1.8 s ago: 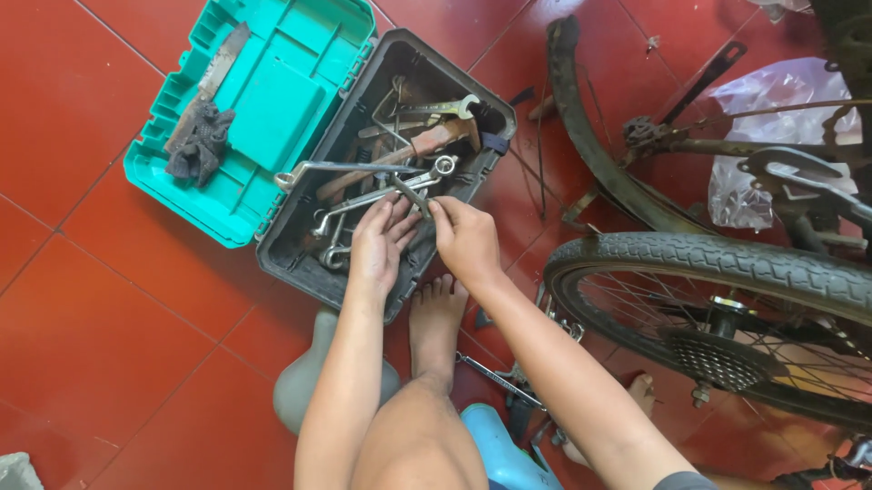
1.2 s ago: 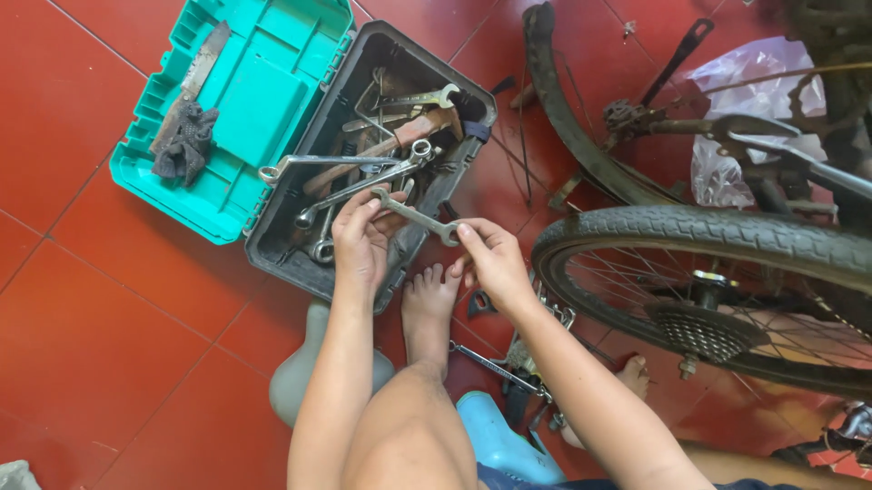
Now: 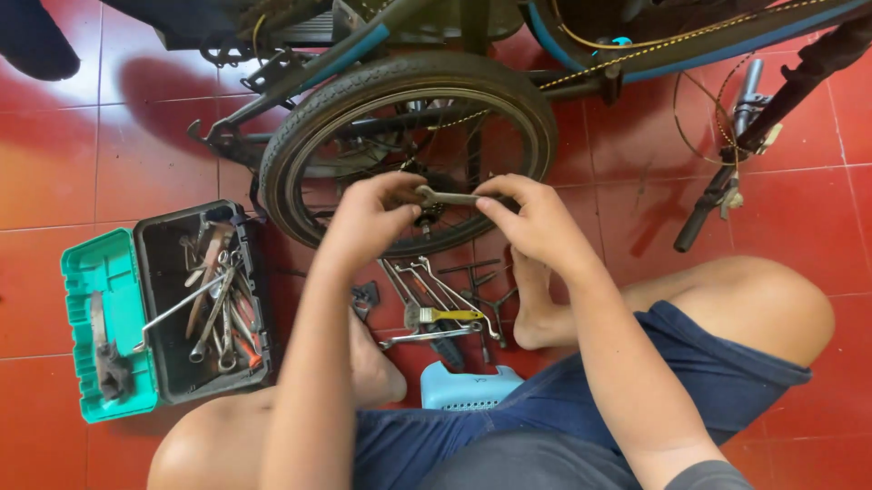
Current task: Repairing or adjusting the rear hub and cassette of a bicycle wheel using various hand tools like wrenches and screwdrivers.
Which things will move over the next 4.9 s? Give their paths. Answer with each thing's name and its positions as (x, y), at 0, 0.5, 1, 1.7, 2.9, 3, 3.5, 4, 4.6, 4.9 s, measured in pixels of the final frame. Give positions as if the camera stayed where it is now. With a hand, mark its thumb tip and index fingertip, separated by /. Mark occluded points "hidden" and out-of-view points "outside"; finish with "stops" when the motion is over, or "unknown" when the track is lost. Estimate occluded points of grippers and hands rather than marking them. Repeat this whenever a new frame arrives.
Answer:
flat open-end wrench: (451, 199) (442, 209) (426, 220) (446, 219) (431, 213) (433, 213) (456, 210) (437, 222) (429, 221) (437, 221)
left hand: (422, 215)/(432, 182) (404, 245)/(407, 239) (418, 240)/(417, 235) (429, 240)/(419, 238) (427, 242)/(423, 237) stops
right hand: (480, 201)/(474, 191) (456, 204)/(458, 203) (440, 201)/(436, 209) (474, 196)/(476, 210) (450, 205)/(447, 214) (456, 205)/(455, 212) (460, 216)/(462, 198) (435, 233)/(437, 217) (441, 221)/(436, 211) (439, 222)/(446, 215)

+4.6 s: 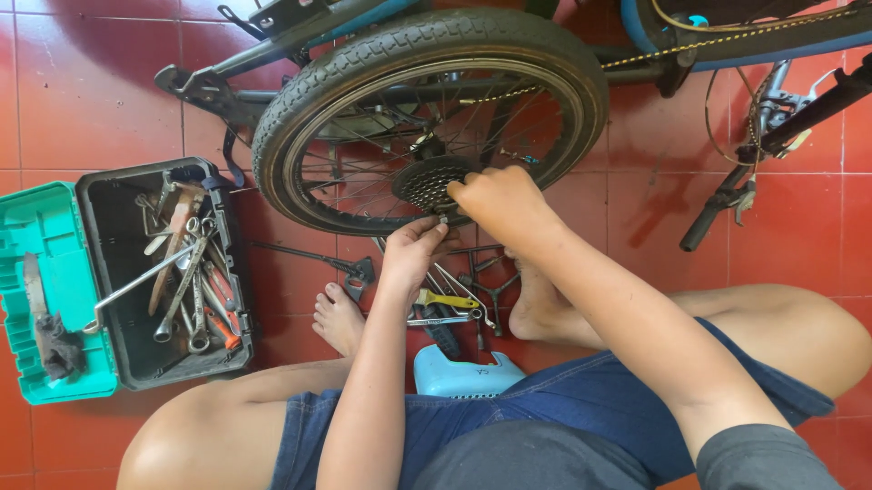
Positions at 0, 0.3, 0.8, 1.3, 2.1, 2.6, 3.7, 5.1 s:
flat open-end wrench: (454, 206) (463, 206) (473, 209) (457, 219) (403, 221) (403, 206) (405, 201) (421, 214)
Y-shaped three-way socket wrench: (493, 291) (493, 291) (493, 291) (493, 291) (500, 293) (504, 293) (528, 257) (495, 281)
left hand: (446, 225)/(445, 218) (445, 223)/(443, 217) (446, 225)/(438, 217) (450, 238)/(442, 220) (392, 232)/(375, 211) (416, 202)/(404, 194) (429, 203)/(404, 215) (422, 219)/(406, 224)
right hand: (467, 206)/(463, 194) (465, 208)/(473, 200) (472, 218)/(490, 207) (453, 230)/(460, 222) (394, 219)/(389, 233) (482, 272)/(481, 268) (511, 256)/(511, 247) (485, 298)/(487, 224)

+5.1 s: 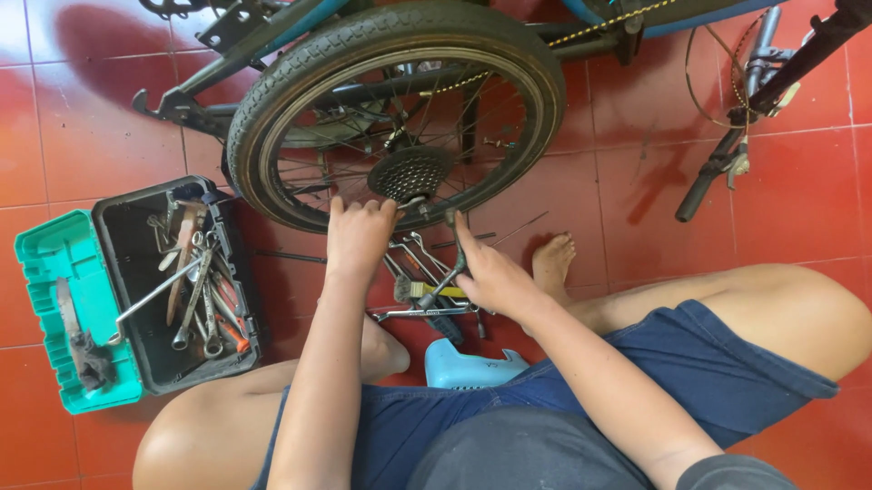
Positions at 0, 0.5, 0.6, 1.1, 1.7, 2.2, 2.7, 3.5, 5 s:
Y-shaped three-way socket wrench: (459, 261) (453, 262) (453, 262) (441, 252) (447, 251) (447, 254) (448, 251) (434, 254) (440, 253)
right hand: (459, 280)/(455, 209) (442, 259)/(446, 217) (445, 258)/(446, 216) (427, 247)/(437, 221) (435, 232)/(426, 240) (440, 228)/(423, 238) (439, 228)/(426, 237) (429, 246)/(437, 237) (478, 232)/(465, 234)

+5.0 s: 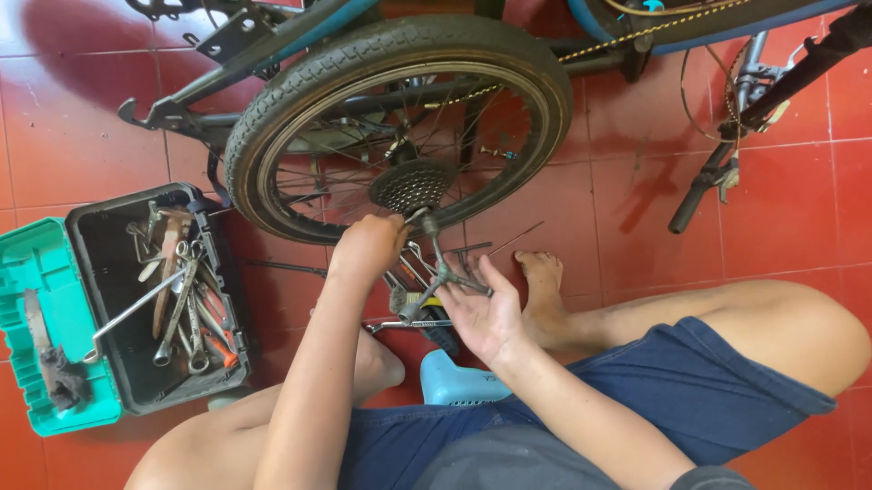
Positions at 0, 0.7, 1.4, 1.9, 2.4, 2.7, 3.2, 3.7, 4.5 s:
flat open-end wrench: (409, 218) (409, 221) (408, 220) (409, 221) (404, 223) (390, 228) (398, 222) (407, 221) (402, 229)
Y-shaped three-way socket wrench: (443, 274) (447, 277) (449, 284) (447, 283) (444, 289) (474, 285) (465, 283) (453, 281) (459, 278)
right hand: (482, 253)/(468, 255) (439, 261)/(427, 254) (442, 286)/(433, 268) (445, 288)/(434, 270) (438, 297)/(430, 295) (464, 269)/(451, 261) (459, 267)/(447, 255) (450, 257)/(443, 266) (454, 258)/(447, 249)

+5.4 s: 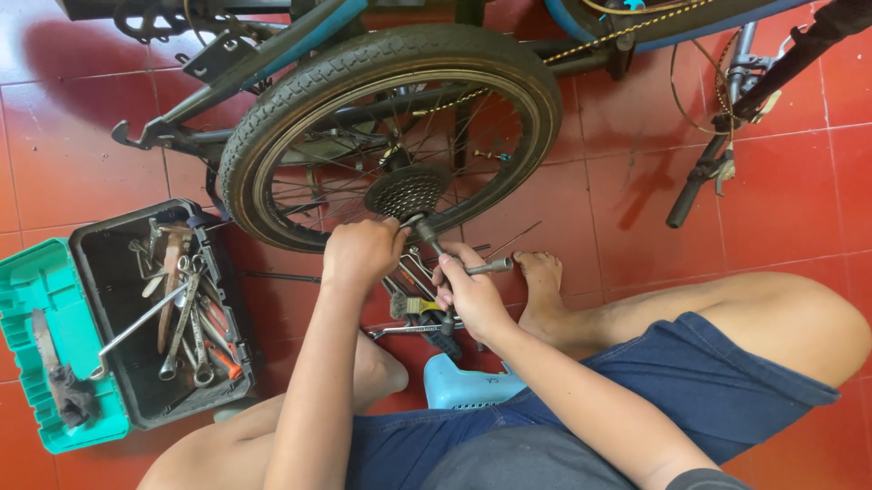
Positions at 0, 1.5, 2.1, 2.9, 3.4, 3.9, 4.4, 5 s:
Y-shaped three-way socket wrench: (450, 272) (440, 275) (449, 287) (460, 216) (469, 282) (452, 274) (437, 289) (454, 276)
left hand: (404, 232)/(389, 241) (401, 231)/(388, 239) (404, 232)/(389, 236) (401, 230)/(391, 235) (404, 228)/(391, 232) (395, 239)/(389, 236) (418, 284)/(420, 280) (386, 241)/(384, 233)
right hand: (443, 256)/(432, 247) (438, 254)/(433, 254) (440, 287)/(443, 252) (417, 226)/(447, 224) (454, 272)/(448, 286) (435, 268)/(434, 272) (429, 280)/(431, 261) (447, 256)/(446, 264)

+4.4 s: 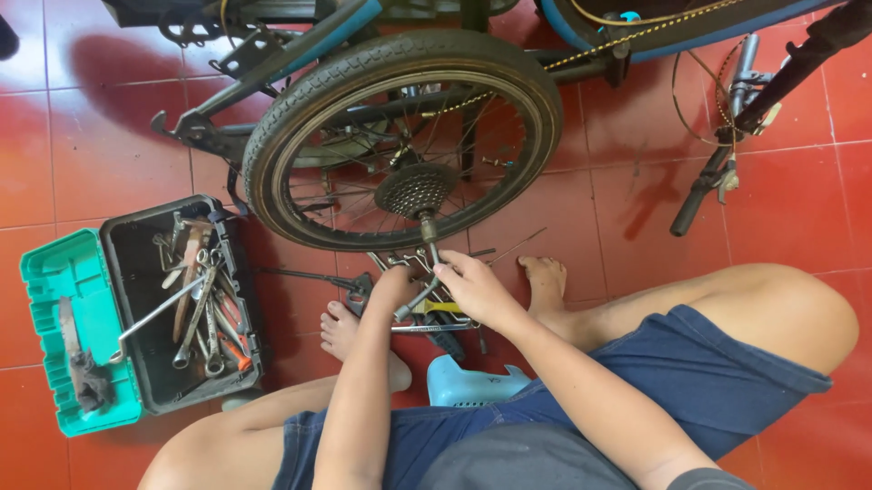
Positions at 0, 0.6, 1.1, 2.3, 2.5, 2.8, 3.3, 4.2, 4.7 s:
Y-shaped three-way socket wrench: (436, 276) (453, 267) (454, 266) (447, 272) stops
left hand: (421, 281)/(423, 278) (390, 231)/(389, 225) (390, 223)/(392, 220) (395, 225)/(394, 219) stops
right hand: (428, 266)/(431, 251) (447, 248)/(446, 256) (449, 248)/(443, 259) (430, 256)/(437, 261) (429, 255)/(434, 263) (426, 249)/(420, 256) (424, 255)/(428, 266) (431, 250)/(439, 262) (437, 252)/(441, 261)

